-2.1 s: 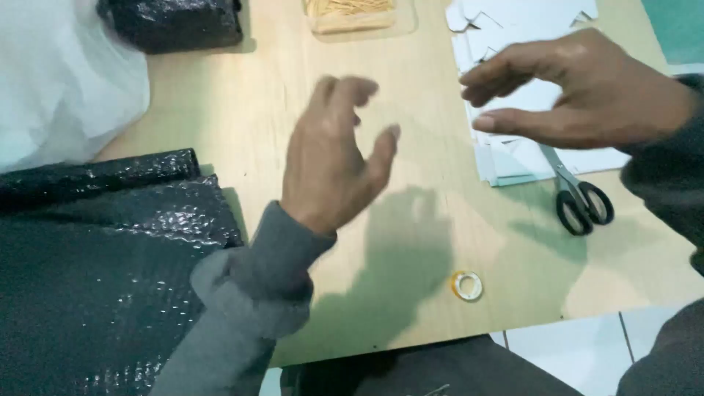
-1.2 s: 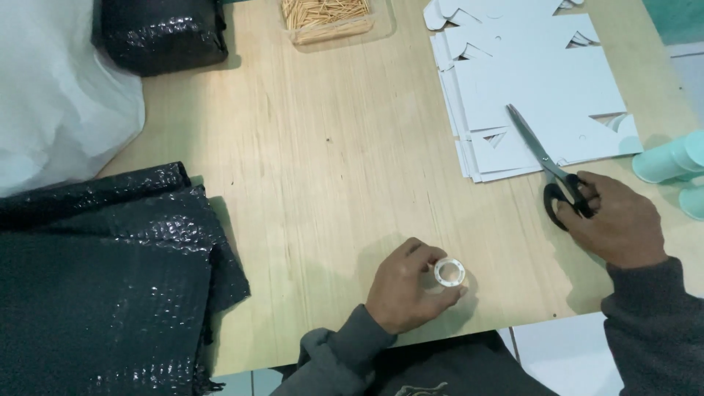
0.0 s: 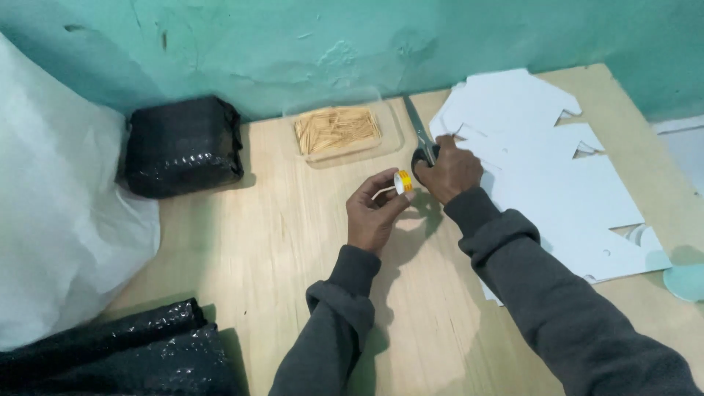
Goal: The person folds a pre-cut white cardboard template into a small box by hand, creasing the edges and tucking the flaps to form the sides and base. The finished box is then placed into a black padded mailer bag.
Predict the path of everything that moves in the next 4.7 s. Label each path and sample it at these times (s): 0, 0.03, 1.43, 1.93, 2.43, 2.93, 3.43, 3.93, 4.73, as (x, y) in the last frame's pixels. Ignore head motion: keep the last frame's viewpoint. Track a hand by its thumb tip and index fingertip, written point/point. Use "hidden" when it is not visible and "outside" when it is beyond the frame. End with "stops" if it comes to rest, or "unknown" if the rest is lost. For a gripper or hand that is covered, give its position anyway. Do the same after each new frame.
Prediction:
small yellow tape roll: (404, 183) (403, 180) (423, 231) (416, 220) (422, 126) (408, 122) stops
left hand: (416, 195)/(399, 171) (414, 193)/(398, 169) (428, 243)/(430, 219) (406, 213)/(428, 220) (407, 219)/(419, 222) (417, 227)/(416, 218) (463, 341)/(459, 322) outside (523, 382)/(515, 349)
right hand: (428, 161)/(441, 140) (427, 160)/(440, 140) (432, 236)/(418, 210) (411, 239)/(414, 202) (413, 134)/(431, 113) (448, 165)/(459, 148) (485, 382)/(486, 352) outside outside/(551, 384)

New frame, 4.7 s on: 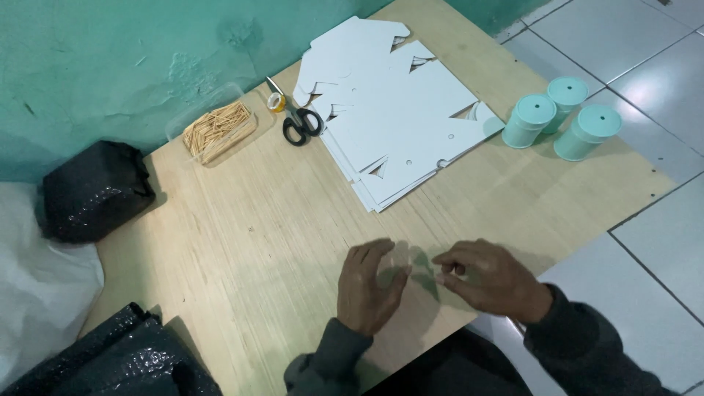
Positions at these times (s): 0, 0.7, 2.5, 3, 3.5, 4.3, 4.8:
white cardboard box template: (391, 110) (390, 102) (325, 155) (272, 316) (278, 314) (282, 312) (288, 304)
left hand: (408, 268)/(394, 246) (413, 192)/(396, 174) (18, 215)/(150, 166) outside/(154, 383) outside/(135, 384) (136, 374)/(110, 351) (325, 350)/(320, 324)
right hand: (436, 281)/(435, 263) (425, 180)/(423, 161) (381, 169)/(355, 125) (384, 259)/(355, 271) (401, 254)/(367, 266) (364, 225)/(357, 209) (355, 240)/(357, 236)

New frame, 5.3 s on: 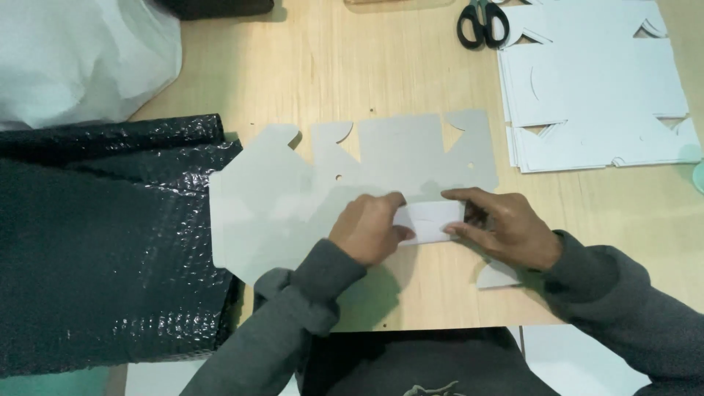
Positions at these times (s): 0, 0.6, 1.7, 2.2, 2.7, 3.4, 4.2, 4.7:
white cardboard box template: (368, 195) (364, 209) (359, 209) (359, 205) (363, 209) (360, 210) (349, 209) (346, 209)
left hand: (404, 232)/(398, 204) (443, 259)/(409, 198) (438, 260)/(397, 184) (430, 220)/(426, 210) (445, 279)/(414, 164) (449, 271)/(402, 166) (452, 261)/(423, 169) (409, 254)/(406, 174)
right hand: (454, 229)/(447, 193) (400, 157)/(401, 104) (411, 243)/(400, 188) (467, 172)/(500, 158) (455, 183)/(496, 148) (471, 144)/(496, 139) (439, 223)/(438, 158) (393, 238)/(420, 175)

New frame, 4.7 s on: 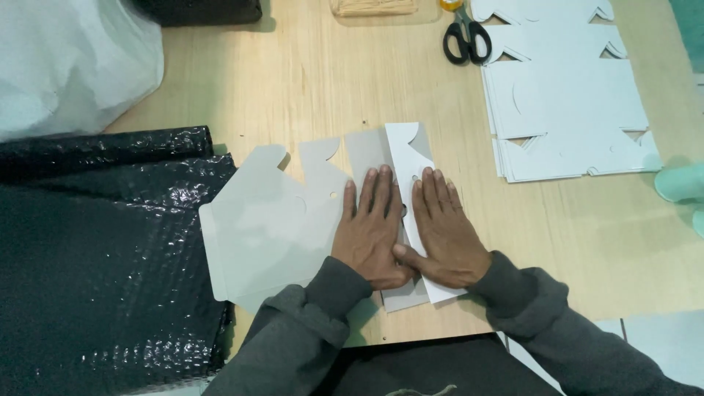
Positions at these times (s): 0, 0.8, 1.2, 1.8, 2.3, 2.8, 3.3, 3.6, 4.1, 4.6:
white cardboard box template: (341, 222) (353, 220) (359, 222) (357, 222) (354, 217) (361, 221) (380, 233) (385, 236) (390, 244) (388, 243)
left hand: (406, 266)/(400, 186) (467, 270)/(453, 191) (471, 268)/(439, 183) (468, 273)/(443, 179) (462, 263)/(425, 170) (334, 343)/(345, 275) (384, 353)/(387, 285) (366, 292)/(367, 278) (363, 325)/(363, 285) (375, 299)/(372, 280)
right hand: (389, 250)/(412, 186) (466, 157)/(459, 158) (494, 140)/(518, 97) (511, 245)/(494, 233) (497, 218)/(530, 166) (432, 306)/(418, 285) (473, 292)/(452, 275) (474, 299)/(445, 286) (383, 203)/(359, 158) (377, 226)/(355, 209)

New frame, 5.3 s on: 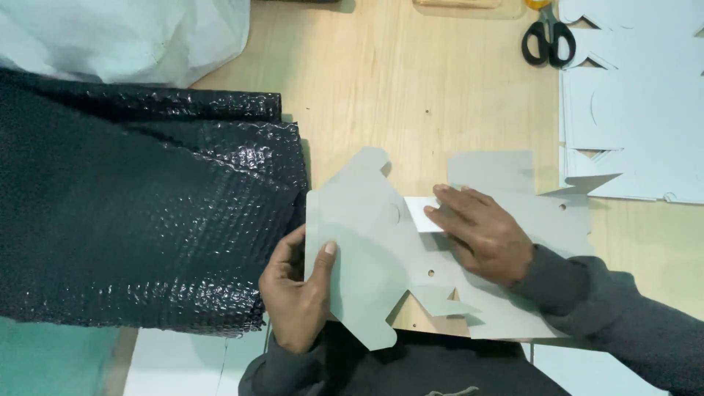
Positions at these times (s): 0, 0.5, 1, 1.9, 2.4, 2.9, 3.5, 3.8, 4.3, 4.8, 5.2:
white cardboard box template: (451, 244) (493, 245) (494, 245) (492, 244) (486, 236) (496, 229) (461, 248) (437, 241) (455, 231) (441, 213) (425, 223)
left hand: (329, 246)/(312, 225) (474, 287)/(446, 230) (478, 285)/(445, 229) (493, 294)/(431, 217) (478, 286)/(424, 213) (483, 291)/(418, 233) (352, 252)/(342, 229) (307, 251)/(265, 228) (458, 304)/(422, 226) (410, 377)/(413, 375) (404, 292)/(361, 254)
right hand: (447, 232)/(430, 211) (439, 288)/(425, 226) (502, 286)/(499, 228) (495, 233)/(488, 217) (486, 231)/(482, 234) (443, 251)/(446, 256) (377, 194)/(359, 182) (451, 186)/(449, 160) (532, 326)/(521, 294) (545, 254)/(542, 244) (488, 296)/(492, 286)

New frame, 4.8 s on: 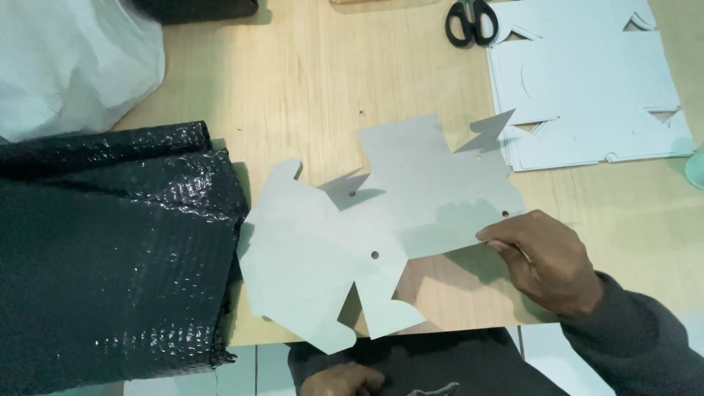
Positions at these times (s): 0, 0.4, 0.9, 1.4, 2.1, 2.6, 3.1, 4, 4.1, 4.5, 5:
white cardboard box template: (385, 220) (367, 235) (371, 221) (370, 223) (360, 226) (357, 229) (429, 205) (384, 155) (383, 150) (384, 147) (379, 151)
left hand: (381, 389)/(385, 386) (352, 311)/(308, 278) (417, 325)/(376, 288) (427, 255)/(410, 266) (433, 255)/(431, 254) (436, 281)/(444, 278) (469, 394)/(452, 303) (312, 219)/(313, 211) (307, 215)/(306, 209) (292, 219)/(301, 212) (298, 214)/(298, 211)
right hand: (489, 246)/(485, 235) (440, 298)/(441, 287) (512, 279)/(510, 267) (487, 262)/(502, 248) (483, 266)/(457, 261) (459, 294)/(466, 243) (541, 253)/(507, 226) (382, 234)/(382, 228) (373, 212)/(371, 206) (370, 190)/(358, 180) (351, 192)/(342, 182)

